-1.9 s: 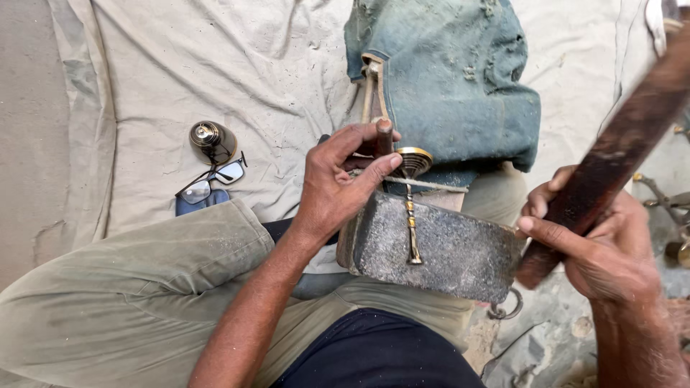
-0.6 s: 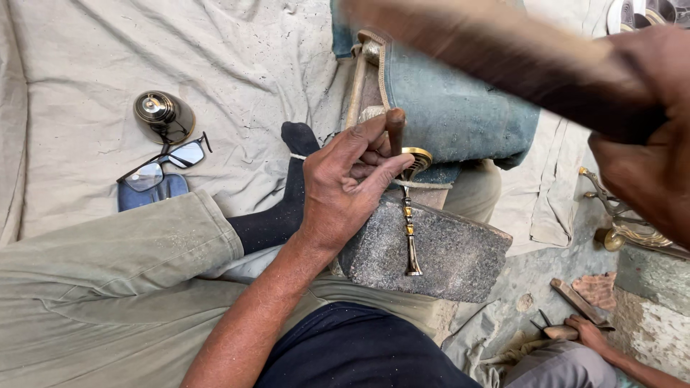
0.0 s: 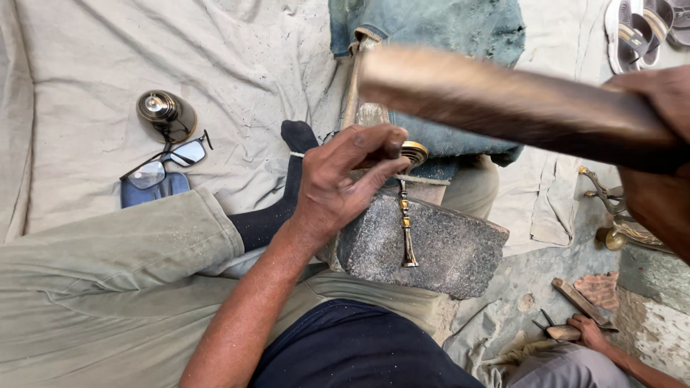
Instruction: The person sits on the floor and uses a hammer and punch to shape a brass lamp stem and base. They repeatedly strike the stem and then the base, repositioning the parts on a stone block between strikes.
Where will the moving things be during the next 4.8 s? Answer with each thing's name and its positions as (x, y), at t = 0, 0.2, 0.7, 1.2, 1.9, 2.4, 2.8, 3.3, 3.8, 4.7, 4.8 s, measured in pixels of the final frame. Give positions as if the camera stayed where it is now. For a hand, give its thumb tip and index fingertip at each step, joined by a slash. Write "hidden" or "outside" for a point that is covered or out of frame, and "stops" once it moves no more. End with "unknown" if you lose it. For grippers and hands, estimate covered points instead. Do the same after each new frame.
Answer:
dark wooden mallet stick: (528, 108) (552, 95) (534, 135) (652, 80) (493, 80) (548, 151) (503, 161) (488, 166) (468, 173) (475, 169) (514, 170)
rusty metal punch: (395, 143) (394, 135) (400, 142) (382, 130) (374, 122) (443, 152) (419, 141) (429, 150) (433, 157) (432, 154) (436, 158)
left hand: (403, 165)/(397, 126) (402, 165)/(399, 121) (405, 166)/(404, 125) (402, 153)/(386, 114) (394, 147)/(375, 111) (427, 178)/(457, 140) (405, 168)/(433, 131) (412, 171)/(435, 134) (409, 173)/(435, 146) (410, 175)/(422, 150) (416, 178)/(437, 147)
right hand: (595, 131)/(591, 105) (605, 143)/(603, 110) (614, 167)/(614, 126) (605, 146)/(604, 112) (610, 121)/(598, 84) (505, 194)/(527, 172) (463, 211)/(476, 196) (480, 212)/(491, 195) (475, 212)/(482, 194) (469, 218)/(473, 199) (477, 219)/(485, 197)

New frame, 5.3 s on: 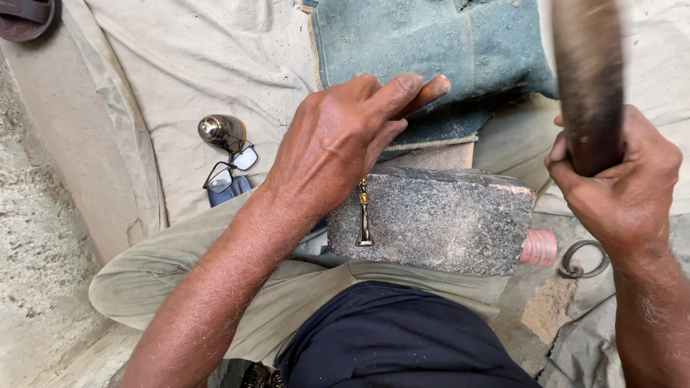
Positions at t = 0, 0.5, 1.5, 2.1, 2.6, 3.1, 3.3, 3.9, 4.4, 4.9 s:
dark wooden mallet stick: (590, 81) (633, 82) (523, 135) (617, 102) (609, 107) (548, 112) (573, 104) (611, 77) (557, 86) (658, 20)
rusty metal punch: (422, 98) (412, 99) (433, 116) (443, 114) (447, 110) (443, 108) (439, 101) (436, 98) (421, 91) (423, 81)
left hand: (402, 125)/(427, 76) (397, 129)/(405, 87) (404, 133)/(425, 103) (413, 121)/(432, 99) (417, 111)/(434, 97) (417, 113)/(434, 91) (413, 121)/(431, 87) (414, 119)/(432, 75) (414, 112)/(418, 67) (409, 107)/(410, 67)
right hand: (559, 150)/(569, 133) (554, 144)/(564, 119) (541, 167)/(553, 164) (542, 164)/(562, 156) (542, 168)/(555, 152) (545, 160)/(553, 140) (547, 157)/(556, 146) (567, 141)/(582, 135) (582, 132)/(599, 118) (604, 113)/(621, 100)

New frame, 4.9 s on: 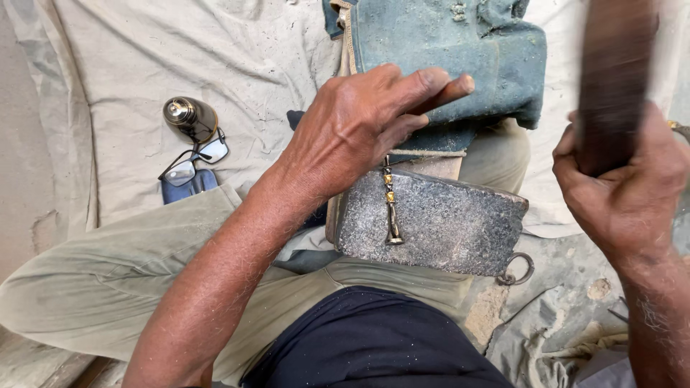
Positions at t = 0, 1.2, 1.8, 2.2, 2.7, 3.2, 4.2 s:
dark wooden mallet stick: (615, 81) (607, 54) (531, 43) (455, 46) (459, 91) (584, 137) (506, 162)
rusty metal punch: (442, 96) (414, 95) (392, 96) (378, 104) (360, 110) (396, 278) (391, 139)
left hand: (422, 118)/(437, 81) (410, 122)/(409, 74) (403, 116)/(387, 76) (394, 122)/(376, 92) (383, 122)/(357, 97) (427, 267)/(408, 216) (372, 157)/(394, 127)
right hand: (569, 145)/(585, 136) (609, 123)/(622, 87) (598, 102)/(603, 70) (572, 100)/(565, 55) (596, 109)/(592, 69) (515, 188)/(526, 167) (473, 207)/(478, 189)

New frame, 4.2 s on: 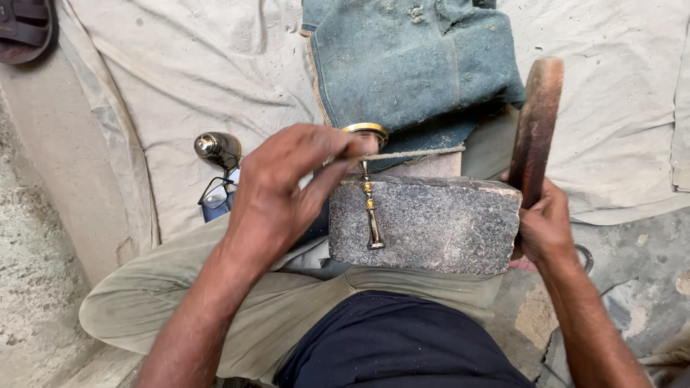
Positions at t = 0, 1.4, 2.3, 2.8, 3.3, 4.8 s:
dark wooden mallet stick: (532, 145) (573, 96) (629, 76) (550, 84) (650, 49) (663, 104)
rusty metal punch: (361, 145) (423, 111) (415, 105) (405, 100) (396, 99) (302, 178)
left hand: (348, 164)/(360, 134) (407, 136)/(422, 93) (403, 130)/(411, 86) (399, 126)/(394, 79) (393, 128)/(384, 80) (321, 181)/(315, 172)
right hand: (500, 199)/(504, 178) (547, 153)/(555, 119) (566, 142)/(575, 111) (594, 128)/(585, 99) (652, 93)/(640, 77) (581, 150)/(606, 127)

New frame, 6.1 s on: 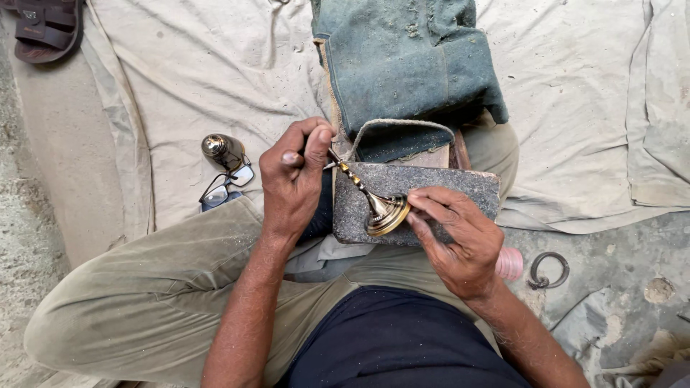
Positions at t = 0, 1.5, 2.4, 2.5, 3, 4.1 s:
rusty metal punch: (292, 161) (267, 173) hidden hidden hidden (323, 156)
brass stem with round base: (361, 188) hidden (265, 186) stops
shiny brass cup: (223, 152) (223, 152) (227, 151) (225, 152) (239, 152) (365, 160)
left hand: (326, 132)/(331, 131) (263, 160)/(267, 136) (246, 161)/(225, 126) (248, 159)/(221, 125) (247, 185)/(240, 114) (361, 164)/(364, 126)
right hand: (410, 217)/(414, 196) outside (450, 214)/(455, 195) (450, 211)/(454, 192) (434, 218)/(433, 198) (432, 127)/(426, 47)

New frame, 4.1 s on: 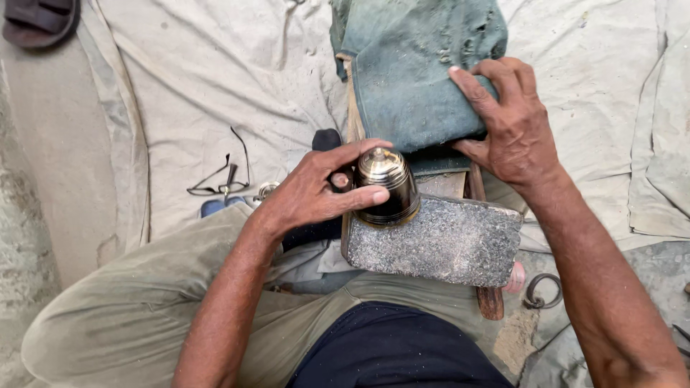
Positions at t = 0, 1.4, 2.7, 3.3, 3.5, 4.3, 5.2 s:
rusty metal punch: (341, 180) hidden hidden (350, 188) (359, 175) (371, 192) (370, 181)
shiny brass cup: (385, 188) (416, 137) (355, 158) (381, 170) (391, 158) (397, 159) (404, 161)
worn blue denim cloth: (423, 75) (423, 91) (423, 91) (423, 91) (423, 91) (427, 72) (420, 80)
knotted white cord: (431, 172) (379, 171) (360, 153) (402, 185) (414, 181) stops
left hand: (382, 193)/(383, 150) (339, 170)/(332, 173) (363, 169)/(345, 160) (400, 195)/(353, 138) (410, 189)/(366, 138) (414, 194)/(376, 115) (417, 194)/(400, 122)
right hand: (449, 151)/(453, 73) (411, 166)/(420, 96) (366, 169)/(371, 135) (429, 280)/(439, 215) (411, 279)/(447, 224) (437, 157)/(431, 107) (436, 131)/(443, 71)

